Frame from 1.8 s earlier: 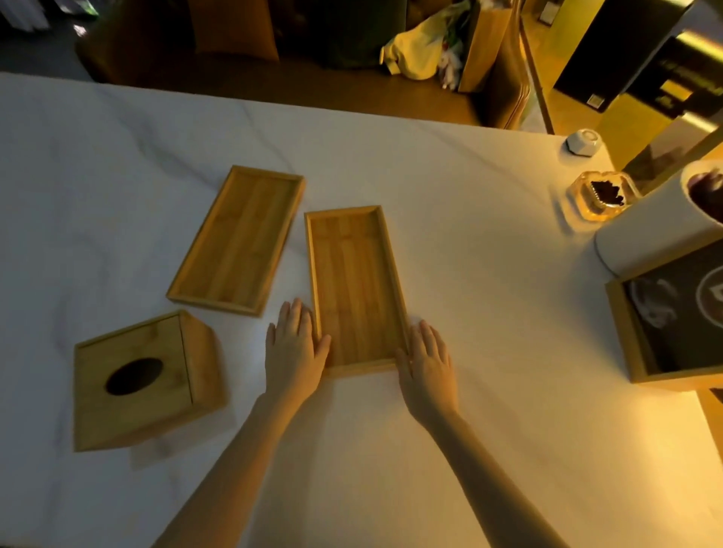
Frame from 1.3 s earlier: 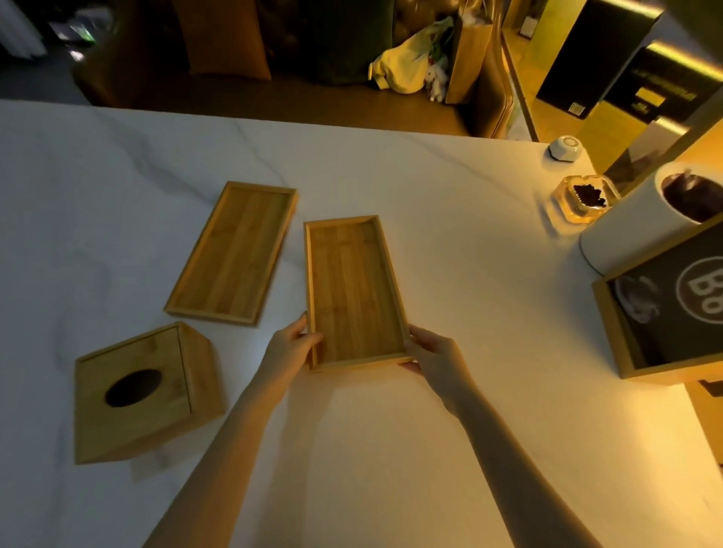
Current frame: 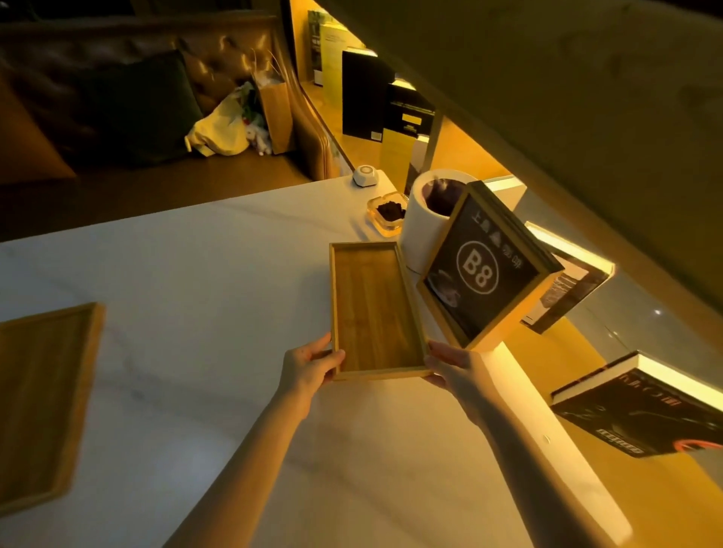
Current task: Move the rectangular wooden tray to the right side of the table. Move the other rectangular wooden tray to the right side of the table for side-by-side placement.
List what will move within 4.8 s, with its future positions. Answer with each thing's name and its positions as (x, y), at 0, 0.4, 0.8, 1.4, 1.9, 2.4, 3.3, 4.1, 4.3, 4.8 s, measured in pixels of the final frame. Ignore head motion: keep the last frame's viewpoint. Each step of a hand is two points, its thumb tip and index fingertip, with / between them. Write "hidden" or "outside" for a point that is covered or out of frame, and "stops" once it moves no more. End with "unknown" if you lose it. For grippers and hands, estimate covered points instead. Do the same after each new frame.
rectangular wooden tray: (374, 307) (376, 301) (376, 303) (381, 301) (386, 305) (385, 304) (392, 306) stops
rectangular wooden tray: (32, 401) (32, 401) (32, 401) (32, 401) (32, 401) (32, 401) (32, 401) (79, 392) (68, 395) (90, 361)
left hand: (342, 352)/(333, 334) (351, 345)/(338, 329) (355, 353)/(342, 331) (370, 373)/(357, 336) (387, 380)/(371, 341) (386, 377)/(371, 340) (58, 392)/(66, 377) outside outside outside
right hand: (426, 357)/(421, 346) (429, 343)/(424, 335) (430, 349)/(429, 338) (403, 380)/(421, 350) (419, 379)/(437, 350) (417, 371)/(432, 350) (134, 370)/(152, 372) (41, 458)/(72, 422) (33, 450)/(51, 439) (86, 412)/(95, 394)

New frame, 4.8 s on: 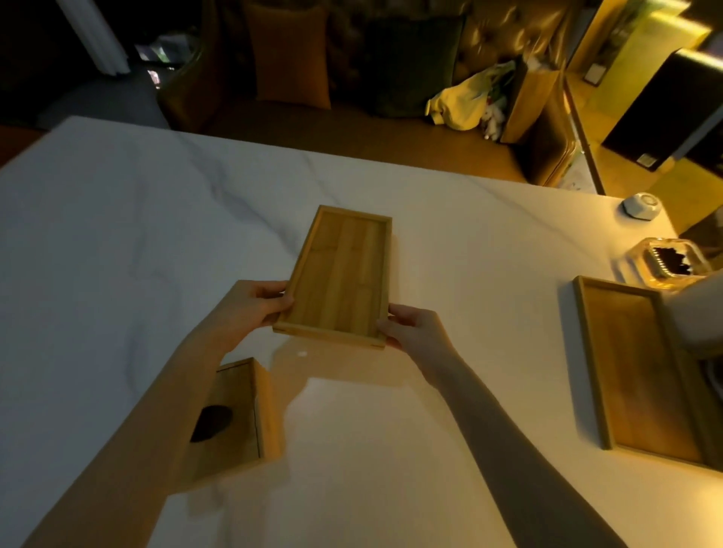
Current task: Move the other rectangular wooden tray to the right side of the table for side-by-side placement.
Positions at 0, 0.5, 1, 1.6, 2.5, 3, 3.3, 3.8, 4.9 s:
rectangular wooden tray: (341, 272) (445, 272) (508, 319) (513, 333) (522, 336) (533, 339) (539, 343) (546, 348) (547, 349)
left hand: (293, 298)/(298, 283) (409, 315)/(407, 294) (486, 356)/(486, 336) (489, 361)/(485, 339) (485, 396)/(480, 362) (512, 428)/(483, 373) (523, 438)/(494, 380) (537, 449)/(507, 392) (527, 451)/(509, 394)
right hand: (378, 322)/(377, 309) (506, 350)/(499, 324) (575, 398)/(567, 380) (578, 401)/(571, 387) (544, 438)/(555, 413) (547, 456)/(562, 417) (557, 460)/(574, 421) (568, 466)/(587, 427) (593, 473)/(614, 434)

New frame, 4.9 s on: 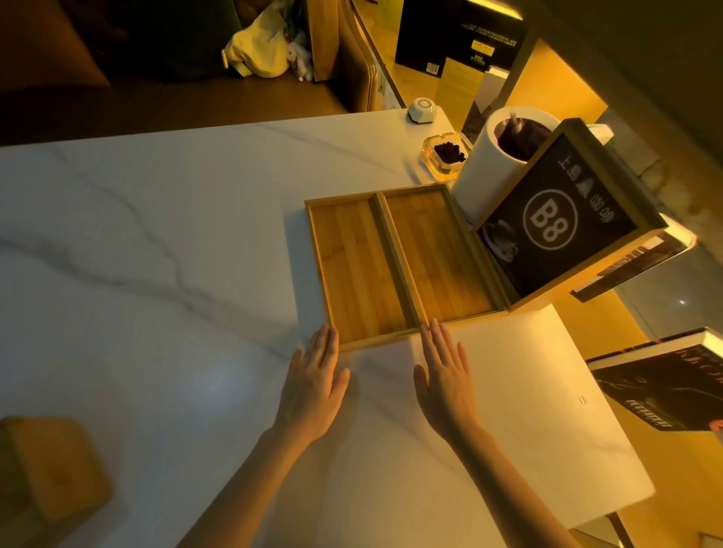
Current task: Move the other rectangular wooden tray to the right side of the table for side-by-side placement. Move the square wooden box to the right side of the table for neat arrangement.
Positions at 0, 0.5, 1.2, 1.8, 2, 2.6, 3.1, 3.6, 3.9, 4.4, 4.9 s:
square wooden tissue box: (43, 480) (43, 480) (43, 480) (71, 445) (83, 445) (111, 425) (182, 322) (346, 302) (421, 326) (468, 368) (465, 375)
left hand: (348, 368)/(332, 323) (348, 370)/(329, 326) (251, 353)/(253, 362) outside outside outside (44, 438)/(48, 420) (295, 366)/(285, 342) (396, 352)/(387, 361) (470, 378)/(459, 383) (476, 394)/(452, 374)
right hand: (414, 358)/(422, 318) (412, 368)/(415, 332) (310, 323)/(323, 327) (5, 446)/(5, 394) outside/(1, 398) (23, 473)/(45, 393) (123, 366)/(156, 287) (366, 345)/(417, 284) (467, 361)/(519, 321) (531, 398)/(577, 372) (544, 404)/(579, 380)

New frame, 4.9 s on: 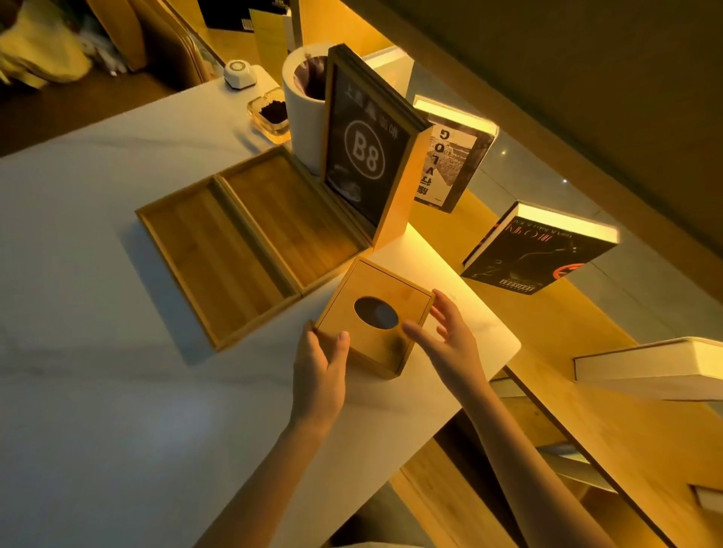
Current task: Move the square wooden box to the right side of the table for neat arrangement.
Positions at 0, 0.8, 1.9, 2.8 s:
square wooden tissue box: (375, 316) (374, 313) (402, 274) (419, 253)
left hand: (346, 333)/(329, 324) (367, 354)/(326, 292) (387, 317)/(366, 267) (398, 285)/(387, 242)
right hand: (403, 317)/(432, 284) (396, 338)/(422, 292) (400, 316)/(434, 276) (416, 285)/(446, 250)

